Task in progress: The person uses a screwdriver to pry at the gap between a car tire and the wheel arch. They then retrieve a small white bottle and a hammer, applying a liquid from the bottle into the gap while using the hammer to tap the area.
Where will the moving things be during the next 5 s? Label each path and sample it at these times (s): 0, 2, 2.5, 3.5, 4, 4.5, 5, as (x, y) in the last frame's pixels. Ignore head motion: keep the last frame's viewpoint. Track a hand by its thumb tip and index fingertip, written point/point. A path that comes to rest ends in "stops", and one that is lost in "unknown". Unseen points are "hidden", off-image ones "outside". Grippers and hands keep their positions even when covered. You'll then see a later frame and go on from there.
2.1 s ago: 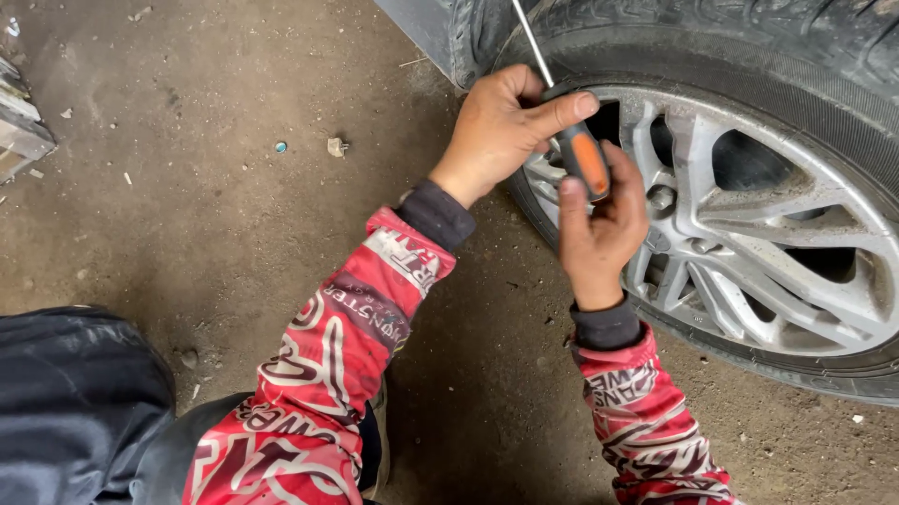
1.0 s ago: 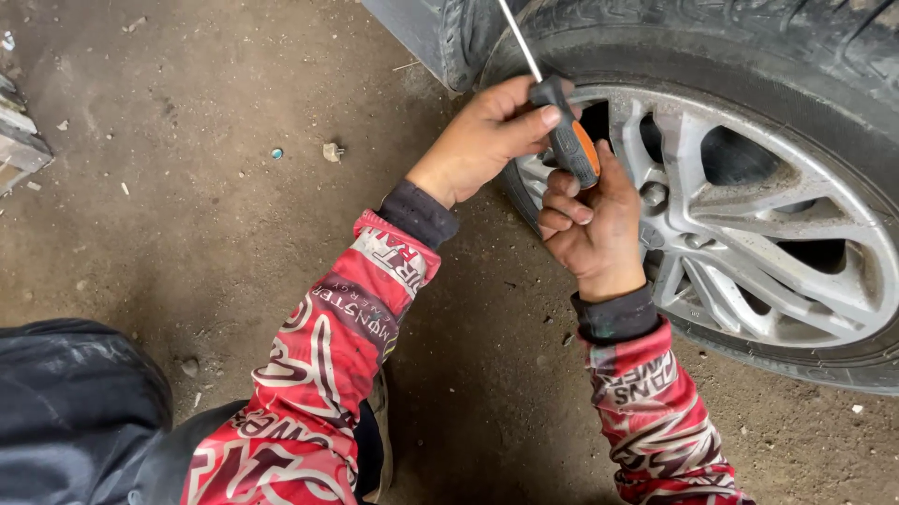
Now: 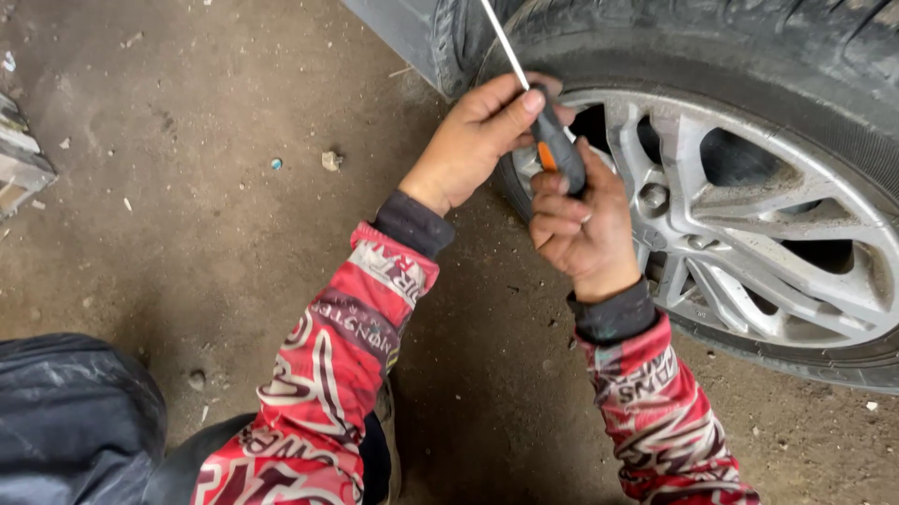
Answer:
screwdriver with black and orange handle: (539, 108) (543, 122) (543, 114) (531, 246) (654, 358) (399, 16) (300, 84)
right hand: (595, 144)/(572, 129) (583, 123)/(559, 107) (572, 132)/(568, 98) (552, 251)/(531, 255) (687, 385)/(642, 355) (361, 2)/(450, 11) (238, 79)/(337, 109)

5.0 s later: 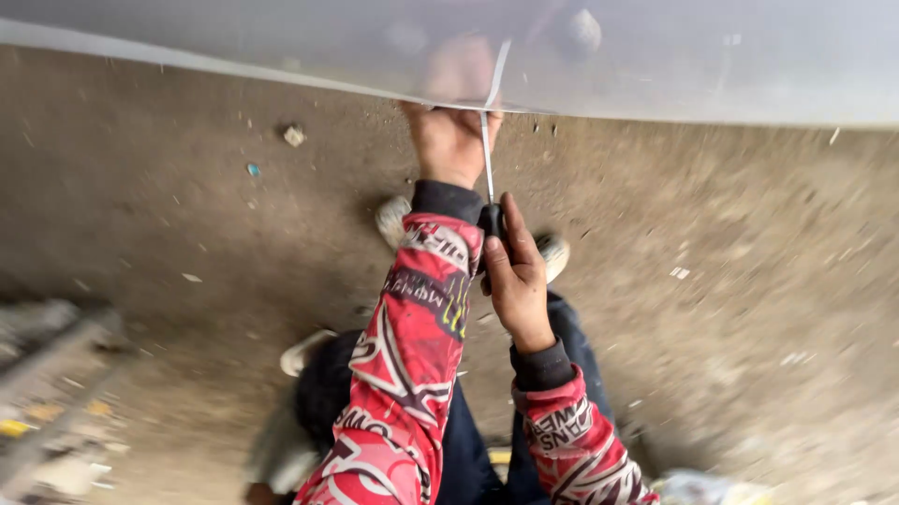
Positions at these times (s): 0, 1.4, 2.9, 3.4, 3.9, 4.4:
screwdriver with black and orange handle: (492, 213) (474, 186) (476, 189) (472, 181) stops
left hand: (399, 75)/(446, 72) (384, 91)/(406, 59) (384, 88)/(432, 63) (380, 87)/(421, 62) (377, 89)/(411, 56) (377, 91)/(423, 64)
right hand: (489, 241)/(506, 200) (485, 213)/(483, 182) (488, 213)/(485, 185) (484, 208)/(483, 177) stops

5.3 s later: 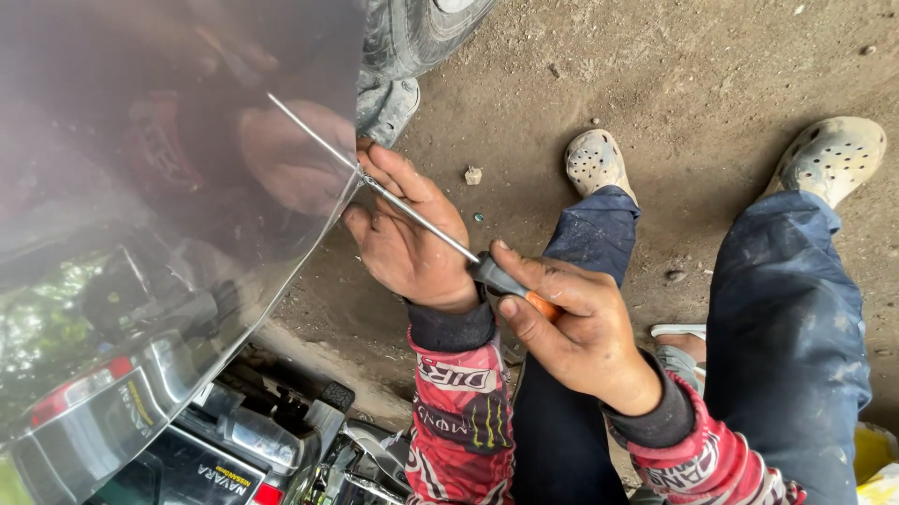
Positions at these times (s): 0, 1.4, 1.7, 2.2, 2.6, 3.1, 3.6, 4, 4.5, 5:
screwdriver with black and orange handle: (483, 267) (474, 276) (476, 274) (486, 275) (474, 275) (473, 284) (499, 265) (710, 331) outside outside
left hand: (331, 192)/(344, 146) (336, 198)/(342, 159) (334, 201)/(340, 159) (333, 196)/(357, 150) (337, 190)/(361, 152) (338, 197)/(355, 159) (348, 199)/(385, 133) (408, 173)/(403, 134) outside outside/(534, 479)
right hand: (505, 302)/(500, 249) (501, 310)/(489, 259) (497, 309)/(492, 258) (511, 314)/(504, 260) (492, 309)/(490, 261) (494, 324)/(487, 268) (518, 310)/(520, 253) (713, 382)/(738, 308) outside outside

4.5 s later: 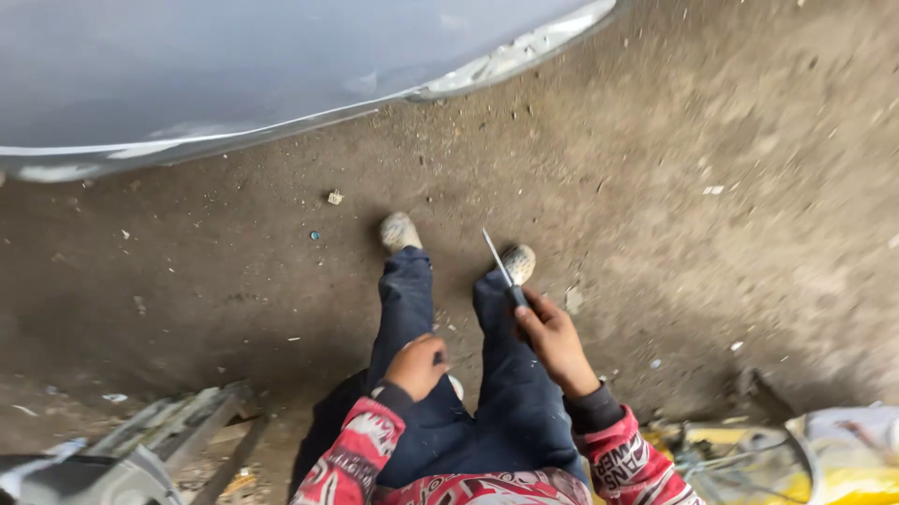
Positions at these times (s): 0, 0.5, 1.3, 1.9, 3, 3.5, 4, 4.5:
screwdriver with black and orange handle: (513, 288) (398, 312) outside outside hidden hidden hidden hidden
left hand: (444, 363)/(439, 357) (341, 388)/(339, 377) outside outside unknown
right hand: (520, 310)/(517, 290) (389, 338)/(392, 318) outside outside unknown

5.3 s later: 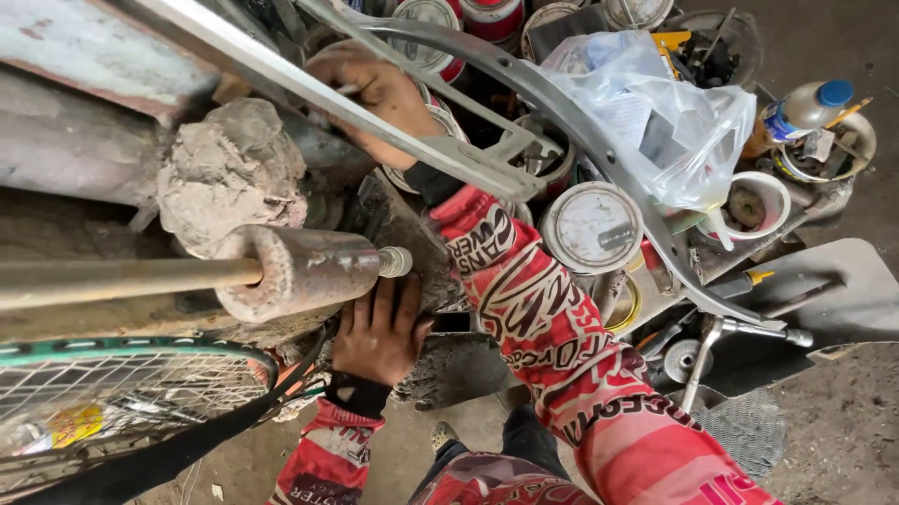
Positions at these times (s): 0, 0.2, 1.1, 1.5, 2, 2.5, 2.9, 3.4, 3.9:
small white glue bottle: hidden (331, 94) (478, 207) (469, 363) (437, 502) outside outside outside hidden
left hand: (430, 318)/(413, 275) (432, 314)/(414, 273) (443, 308)/(421, 268) (445, 386)/(424, 353) (444, 490)/(447, 475) outside outside outside outside
right hand: (309, 123)/(309, 110) (341, 91)/(329, 75) (531, 168)/(521, 172) (485, 348)/(488, 338) outside outside outside outside outside

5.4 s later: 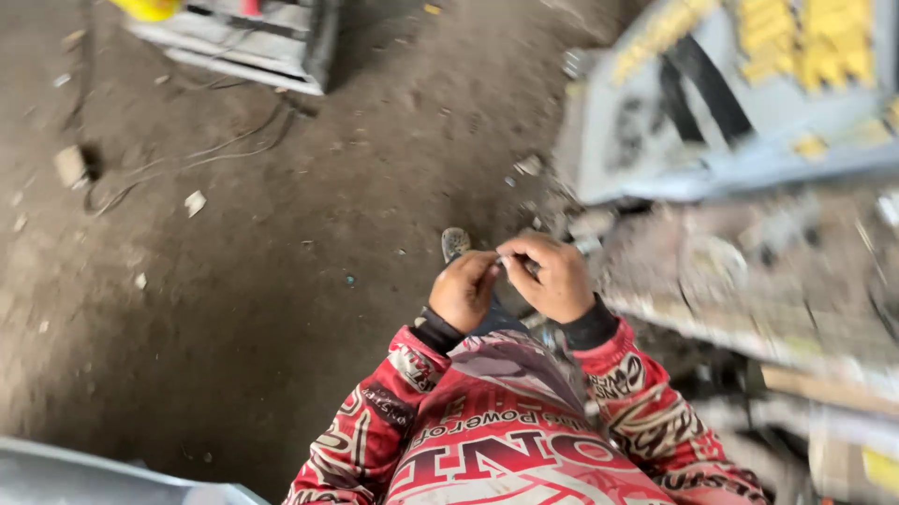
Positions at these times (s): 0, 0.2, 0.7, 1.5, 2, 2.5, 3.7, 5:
small white glue bottle: (501, 262) (404, 183) outside outside outside outside outside outside
left hand: (493, 269)/(496, 257) (428, 193)/(427, 176) (203, 61)/(196, 45) outside outside outside outside outside
right hand: (506, 257)/(505, 248) (432, 172)/(428, 163) (194, 34)/(190, 26) outside outside outside outside outside

